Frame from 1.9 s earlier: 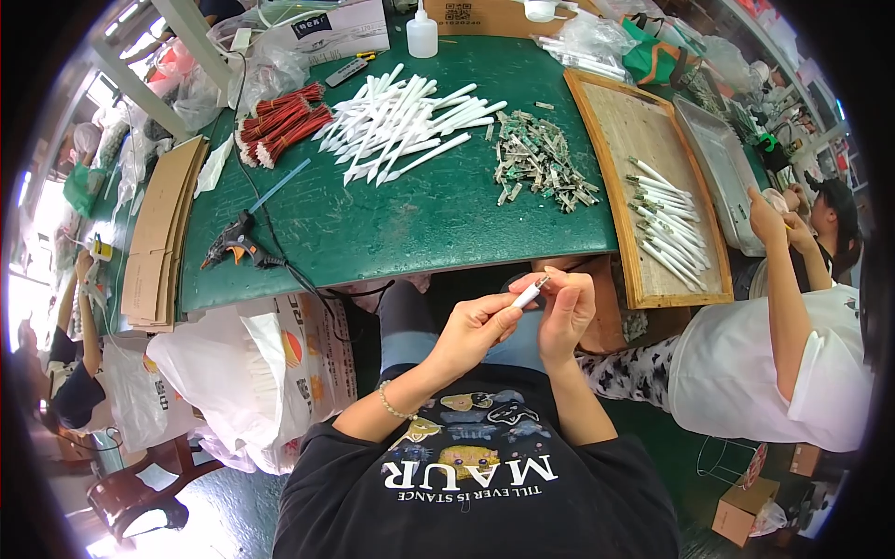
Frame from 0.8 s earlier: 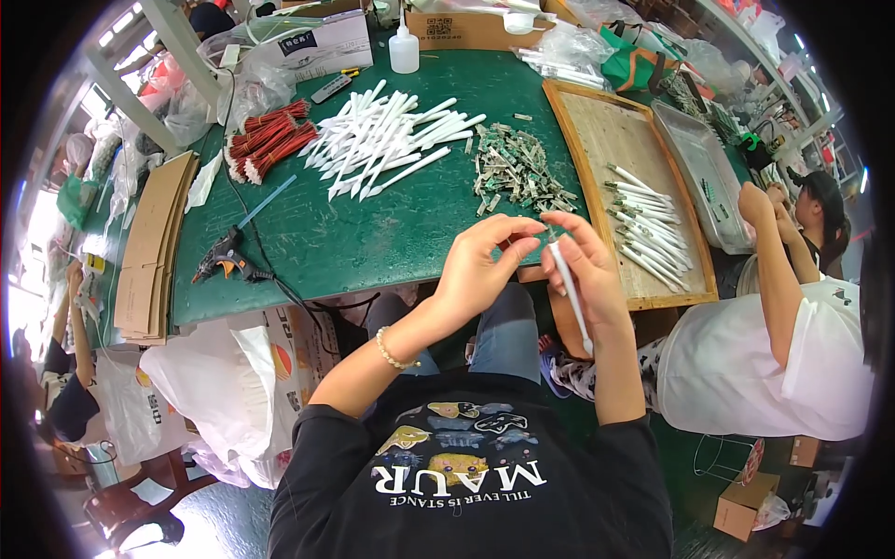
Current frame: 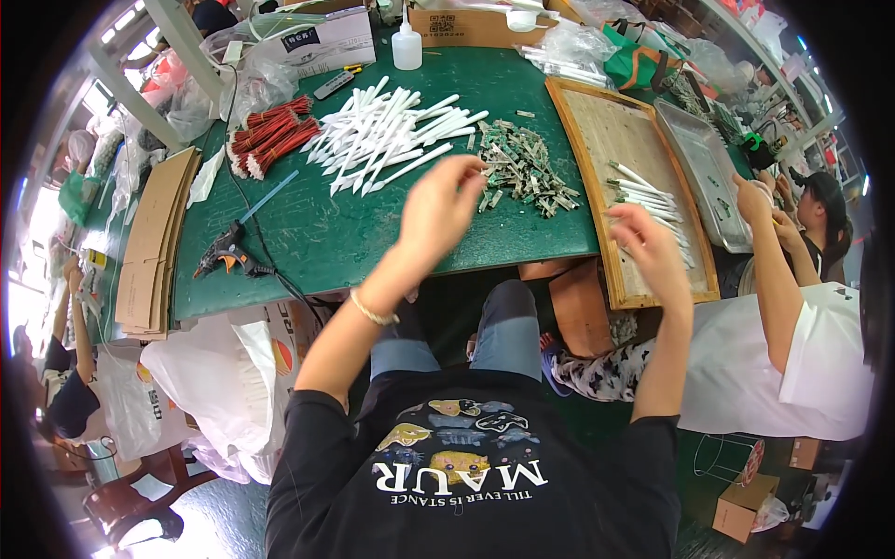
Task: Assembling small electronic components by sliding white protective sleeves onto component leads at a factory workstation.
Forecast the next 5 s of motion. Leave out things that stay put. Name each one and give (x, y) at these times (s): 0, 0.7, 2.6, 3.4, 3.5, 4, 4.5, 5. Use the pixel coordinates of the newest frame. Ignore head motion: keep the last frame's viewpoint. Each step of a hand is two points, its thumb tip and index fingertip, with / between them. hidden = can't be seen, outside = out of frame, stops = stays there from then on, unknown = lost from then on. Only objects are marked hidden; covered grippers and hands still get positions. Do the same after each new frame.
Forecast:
white plastic sleeve: (413, 166) (426, 173) (477, 303) (480, 307) (483, 310) (497, 301) hidden hidden
small green circuit board: hidden (548, 206) (499, 260) (500, 272) (503, 276) (521, 263) hidden hidden
left hand: (482, 184)/(479, 175) (424, 182)/(415, 175) (473, 309)/(492, 301) (477, 314)/(496, 311) (479, 317)/(499, 313) (495, 308)/(507, 300) (425, 195)/(421, 179) (381, 157)/(384, 136)
right hand: (620, 229)/(613, 217) (553, 209)/(558, 205) (506, 249)/(501, 238) (516, 264)/(501, 264) (519, 267)/(502, 267) (518, 282)/(518, 247) (656, 215)/(650, 184) (565, 225)/(561, 209)

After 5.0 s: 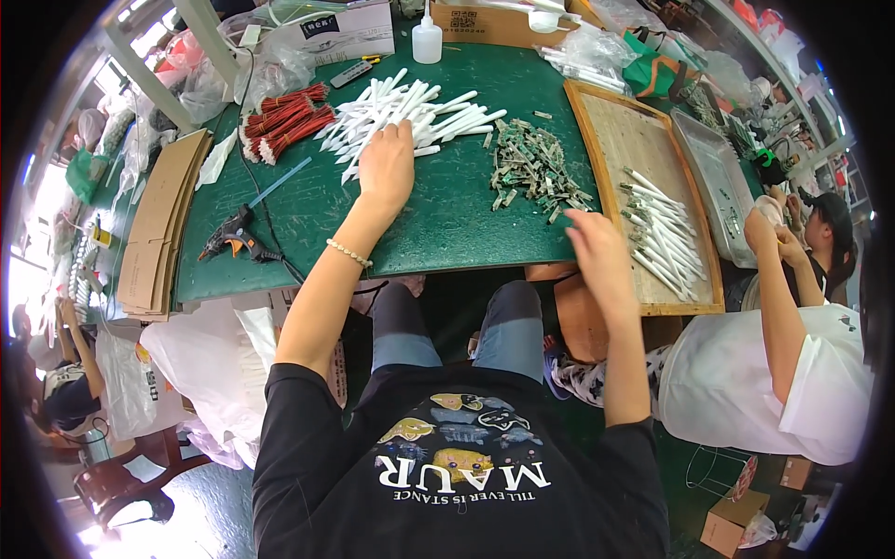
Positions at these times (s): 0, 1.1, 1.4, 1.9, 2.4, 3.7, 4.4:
white plastic sleeve: hidden (497, 261) (491, 262) (486, 276) (493, 297) (494, 307) (493, 310)
small green circuit board: hidden (572, 228) (513, 262) (534, 252) (521, 256) (518, 270) (516, 270)
left hand: (402, 147)/(406, 127) (499, 274)/(510, 272) (500, 273)/(505, 280) (488, 284)/(507, 283) (492, 304)/(508, 298) (493, 314)/(508, 318) (488, 315)/(505, 324)
right hand: (582, 230)/(579, 214) (573, 235)/(576, 219) (511, 271)/(515, 255) (530, 261)/(532, 241) (526, 254)/(526, 236) (524, 269)/(520, 258) (522, 280)/(519, 258)

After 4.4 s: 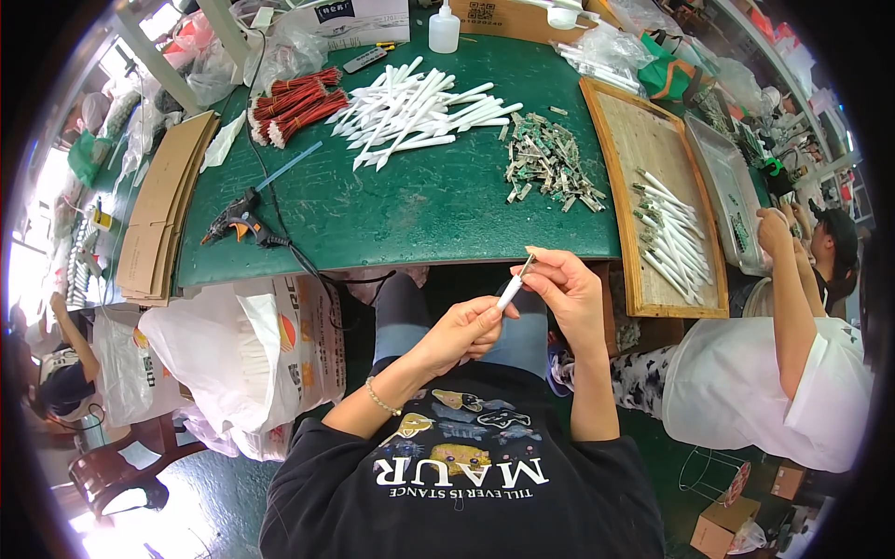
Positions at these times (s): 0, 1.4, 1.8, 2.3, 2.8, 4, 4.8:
white plastic sleeve: (502, 303) (508, 310) (515, 311) (514, 313) (514, 316) (492, 322) (467, 337)
small green circuit board: (527, 264) (541, 277) (544, 280) (541, 281) (541, 288) (524, 289) (527, 272)
left hand: (498, 309)/(514, 318) (512, 318)/(524, 318) (520, 317)/(536, 314) (521, 319)/(536, 307) (520, 320)/(538, 302) (504, 299)/(518, 286) (497, 301)/(506, 294)
right hand: (533, 274)/(531, 252) (554, 281)/(548, 276) (555, 277)/(546, 272) (553, 275)/(533, 267) (554, 280)/(536, 278) (525, 288)/(520, 284) (532, 275)/(525, 252)

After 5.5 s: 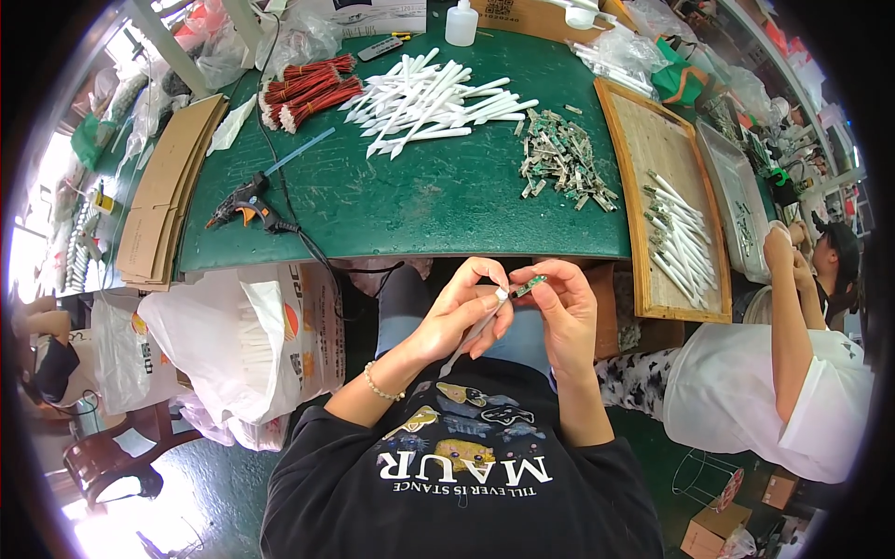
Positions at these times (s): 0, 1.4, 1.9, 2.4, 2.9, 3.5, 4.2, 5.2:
white plastic sleeve: (474, 333) (471, 340) (470, 339) (470, 340) (469, 340) (470, 340) (480, 338) (507, 326)
small green circuit board: (531, 284) (523, 289) (519, 294) (522, 295) (518, 293) (515, 291) (526, 302) (548, 299)
left hand: (492, 292)/(502, 282) (504, 315)/(506, 297) (503, 314)/(504, 295) (505, 316)/(506, 296) (503, 311)/(503, 294) (496, 305)/(505, 292) (513, 311)/(515, 298) (538, 309)/(538, 297)
right hand: (540, 285)/(537, 270) (525, 293)/(525, 277) (524, 298)/(524, 281) (528, 296)/(526, 281) (523, 296)/(523, 280) (518, 297)/(521, 280) (548, 303)/(535, 297) (563, 293)/(559, 294)

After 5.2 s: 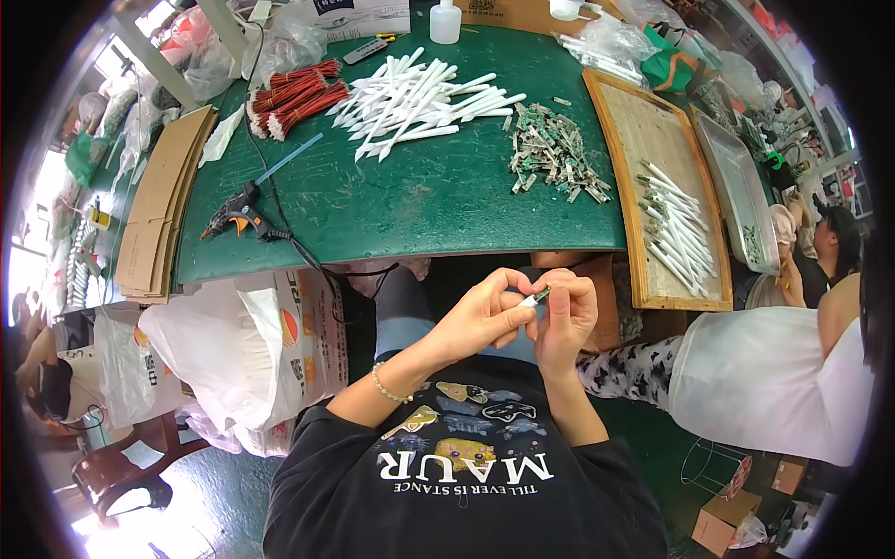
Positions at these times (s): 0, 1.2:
white plastic sleeve: (501, 324) (508, 305)
small green circuit board: (541, 295) (540, 275)
left hand: (531, 306)/(531, 294) (534, 301)/(541, 277)
right hand: (556, 288)/(552, 290) (553, 291)/(559, 272)

